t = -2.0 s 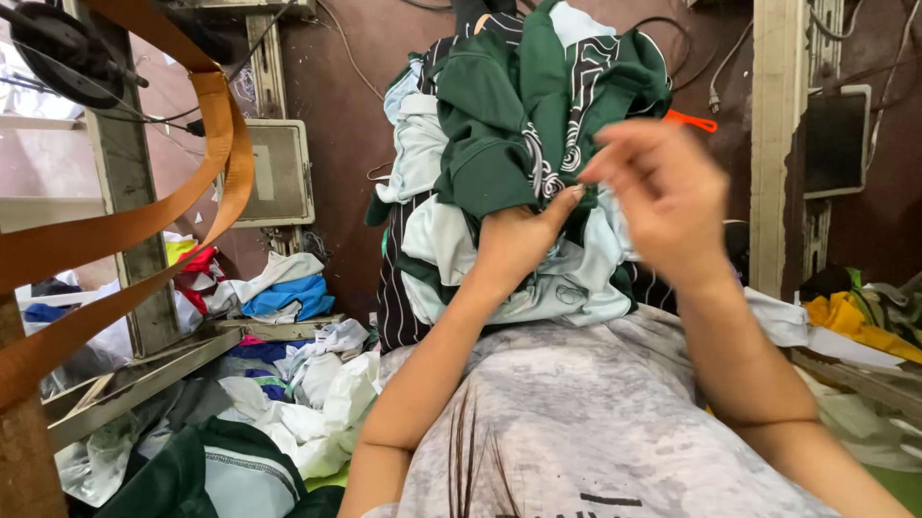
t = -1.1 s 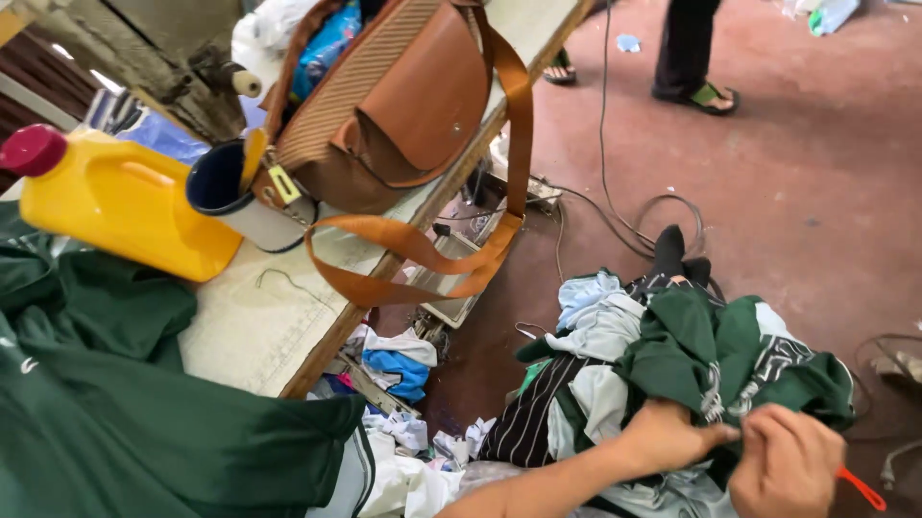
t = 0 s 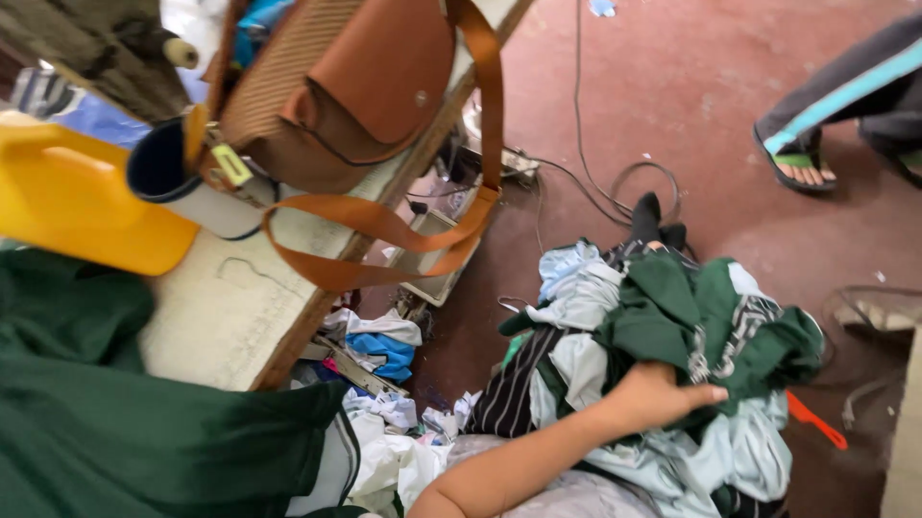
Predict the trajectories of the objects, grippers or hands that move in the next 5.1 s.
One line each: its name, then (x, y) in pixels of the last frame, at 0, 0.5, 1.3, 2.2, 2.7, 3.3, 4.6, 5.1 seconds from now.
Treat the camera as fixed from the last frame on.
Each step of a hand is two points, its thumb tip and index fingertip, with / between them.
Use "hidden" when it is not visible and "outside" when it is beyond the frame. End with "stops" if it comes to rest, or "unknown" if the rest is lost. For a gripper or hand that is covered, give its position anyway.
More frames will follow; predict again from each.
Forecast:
dark green jersey with white print: (703, 331) (708, 326) (714, 337) (710, 339) (710, 339) (712, 347) (707, 345) (702, 343)
left hand: (725, 395)/(694, 343) (746, 377)/(683, 373) (750, 392)/(699, 387) (734, 394)/(699, 380) (734, 395)/(701, 378) (748, 408)/(688, 384) (722, 408)/(706, 386) (706, 410)/(683, 401)

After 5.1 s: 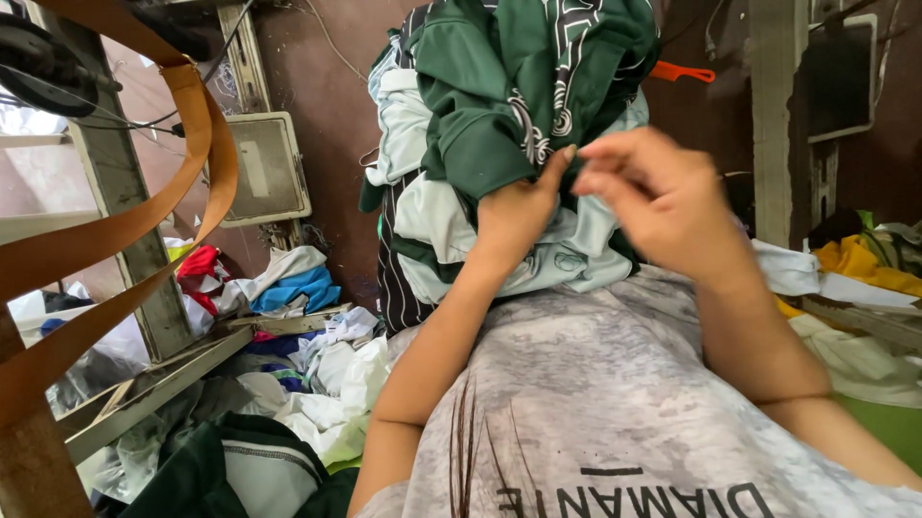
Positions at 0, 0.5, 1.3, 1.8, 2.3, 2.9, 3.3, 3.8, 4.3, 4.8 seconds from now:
dark green jersey with white print: (530, 83) (531, 87) (529, 97) (525, 96) (536, 102) (523, 97) (532, 85) (529, 90) stops
sewing needle with thread: hidden hidden hidden hidden hidden hidden hidden (600, 137) (587, 165) hidden
left hand: (566, 157)/(547, 157) (573, 154)/(561, 138) (570, 167)/(541, 139) (562, 164)/(538, 142) (577, 168)/(543, 133) (572, 161)/(521, 118) (583, 155)/(543, 119) (585, 170)/(555, 131) (589, 158)/(545, 146) (566, 166)/(545, 158)
right hand: (589, 177)/(584, 155) (638, 124)/(633, 118) (903, 113)/(869, 139) (920, 127)/(869, 148) (829, 137)/(824, 136) (839, 154)/(825, 147) (874, 112)/(853, 148) (600, 142)/(603, 148) (591, 172)/(593, 169) (640, 170)/(625, 170)

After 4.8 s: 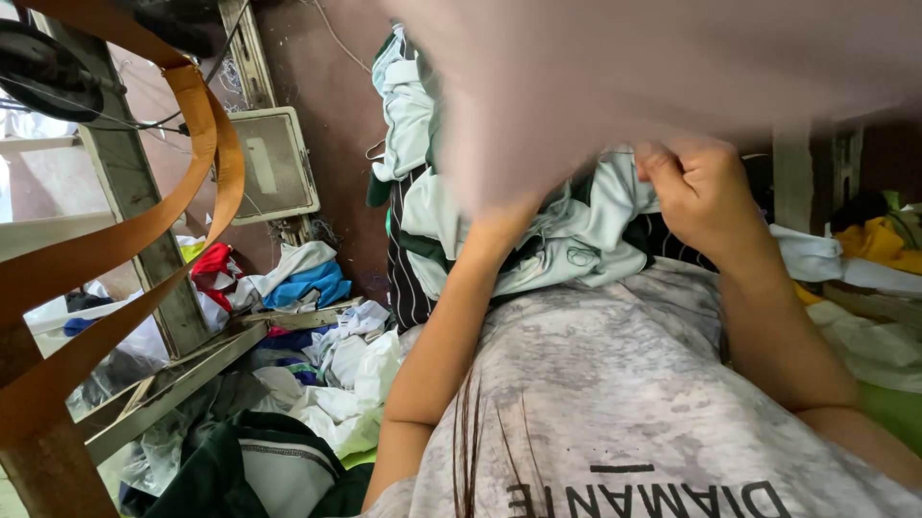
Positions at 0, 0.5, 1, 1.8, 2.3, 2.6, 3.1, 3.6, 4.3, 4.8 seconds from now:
dark green jersey with white print: (532, 77) (532, 72) (545, 77) (537, 61) (547, 44) (552, 49) (544, 60) (548, 61) (538, 85) (538, 85)
left hand: (576, 155)/(554, 147) (568, 146)/(547, 116) (564, 143)/(540, 105) (562, 135)/(516, 109) (560, 136)/(522, 100) (564, 133)/(525, 100) (575, 143)/(542, 111) (547, 178)/(511, 156) (586, 169)/(593, 165) (578, 164)/(589, 161)
right hand: (654, 157)/(638, 158) (601, 237)/(596, 221) (630, 191)/(620, 183) (822, 38)/(834, 24) unknown

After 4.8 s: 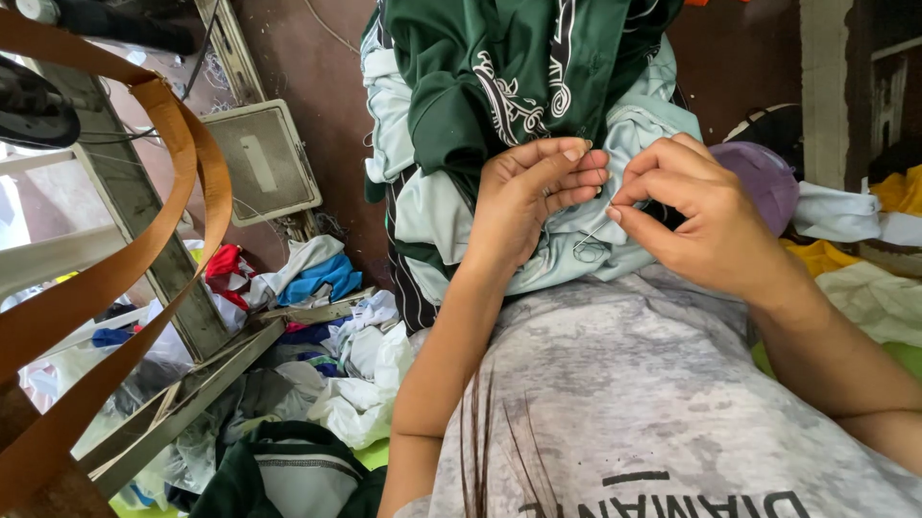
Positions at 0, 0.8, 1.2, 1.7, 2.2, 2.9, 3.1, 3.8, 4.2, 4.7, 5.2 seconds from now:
left hand: (575, 153)/(588, 147) (584, 164)/(593, 165) (580, 167)/(591, 167) (583, 166)/(593, 169) (583, 167)/(593, 168) (586, 167)/(594, 173) (588, 168)/(598, 171) (590, 169)/(598, 163) (589, 170)/(598, 164) stops
right hand: (610, 205)/(618, 210) (602, 212)/(611, 221) (602, 215)/(610, 220) (609, 207)/(617, 218) (619, 208)/(627, 217) (625, 205)/(633, 213) (621, 184)/(621, 174) (606, 166)/(612, 170) (611, 154)/(609, 156) (597, 158)/(591, 154) (596, 157)/(595, 157)

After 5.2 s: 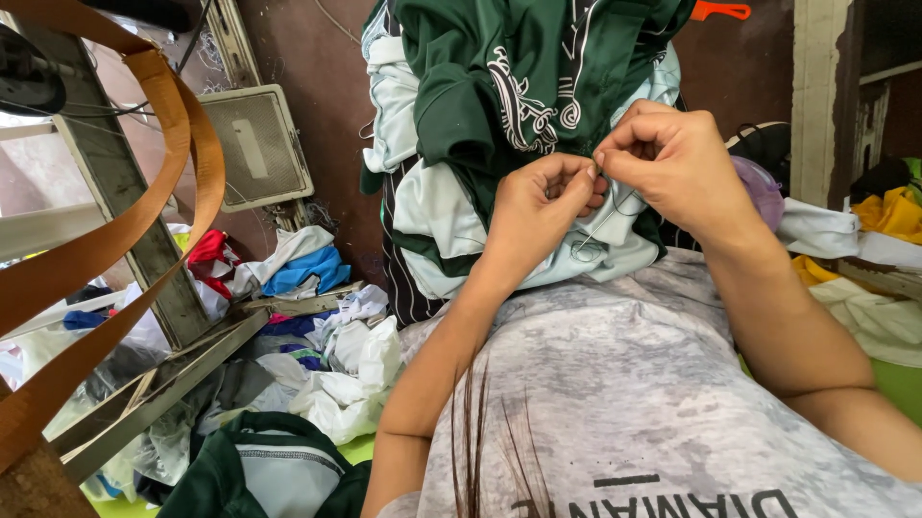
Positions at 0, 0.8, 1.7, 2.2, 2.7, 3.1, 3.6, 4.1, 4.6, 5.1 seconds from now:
dark green jersey with white print: (533, 75) (533, 75) (533, 75) (545, 24) (547, 43) (547, 15) (540, 30) (539, 32) stops
sewing needle with thread: (596, 164) (596, 164) (618, 157) hidden hidden hidden hidden (612, 93) (597, 95) (581, 97)
left hand: (593, 173)/(603, 170) (587, 170)/(596, 170) (570, 169)/(568, 172) (567, 127)/(564, 128) (574, 128)/(573, 118) (587, 91)/(548, 63) (561, 86)/(522, 74) (559, 76)/(519, 62) (559, 78)/(526, 63) (557, 85)/(527, 64)
right hand: (599, 158)/(598, 158) (605, 158)/(604, 162) (617, 162)/(628, 167) (628, 166)/(639, 176) (641, 151)/(640, 159) (667, 89)/(654, 100) (616, 70)/(618, 78) (620, 88)/(621, 99) (640, 91)/(647, 61) (593, 84)/(596, 75)

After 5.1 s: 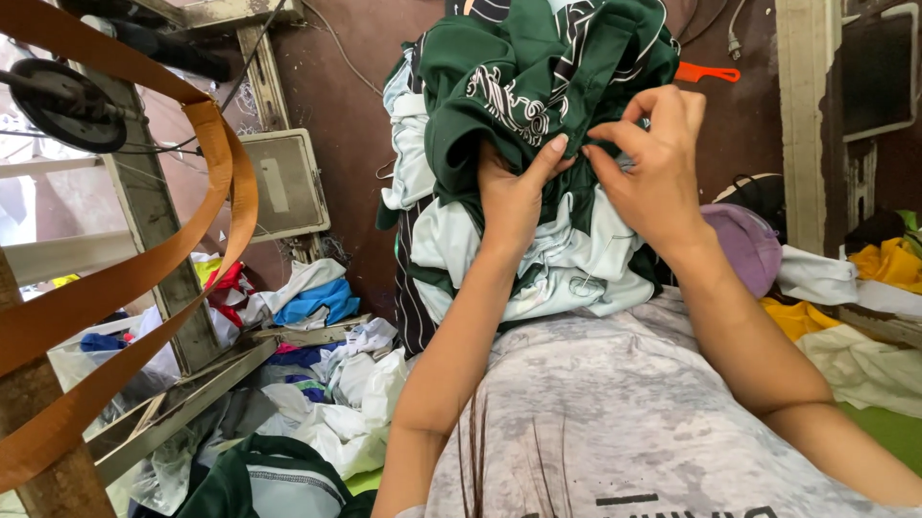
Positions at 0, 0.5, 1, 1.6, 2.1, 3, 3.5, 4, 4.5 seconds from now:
dark green jersey with white print: (547, 98) (546, 98) (546, 99) (544, 98) (543, 98) (544, 95) (544, 77) stops
sewing needle with thread: (582, 148) (590, 173) (580, 162) (593, 165) (572, 182) (593, 162) hidden hidden hidden
left hand: (560, 138)/(534, 119) (563, 133)/(530, 120) (560, 138)/(527, 128) (565, 132)/(533, 126) (565, 136)/(531, 121) (573, 143)/(540, 130) (583, 144)/(532, 112) (575, 141)/(535, 109) (586, 152)/(564, 127)
right hand: (592, 138)/(594, 130) (594, 174)/(603, 176) (582, 158)/(583, 168) (594, 160)/(597, 166) (575, 183)/(580, 186) (595, 166)/(598, 167) (611, 121)/(601, 130) (630, 110)/(632, 122) (624, 101)/(642, 113)

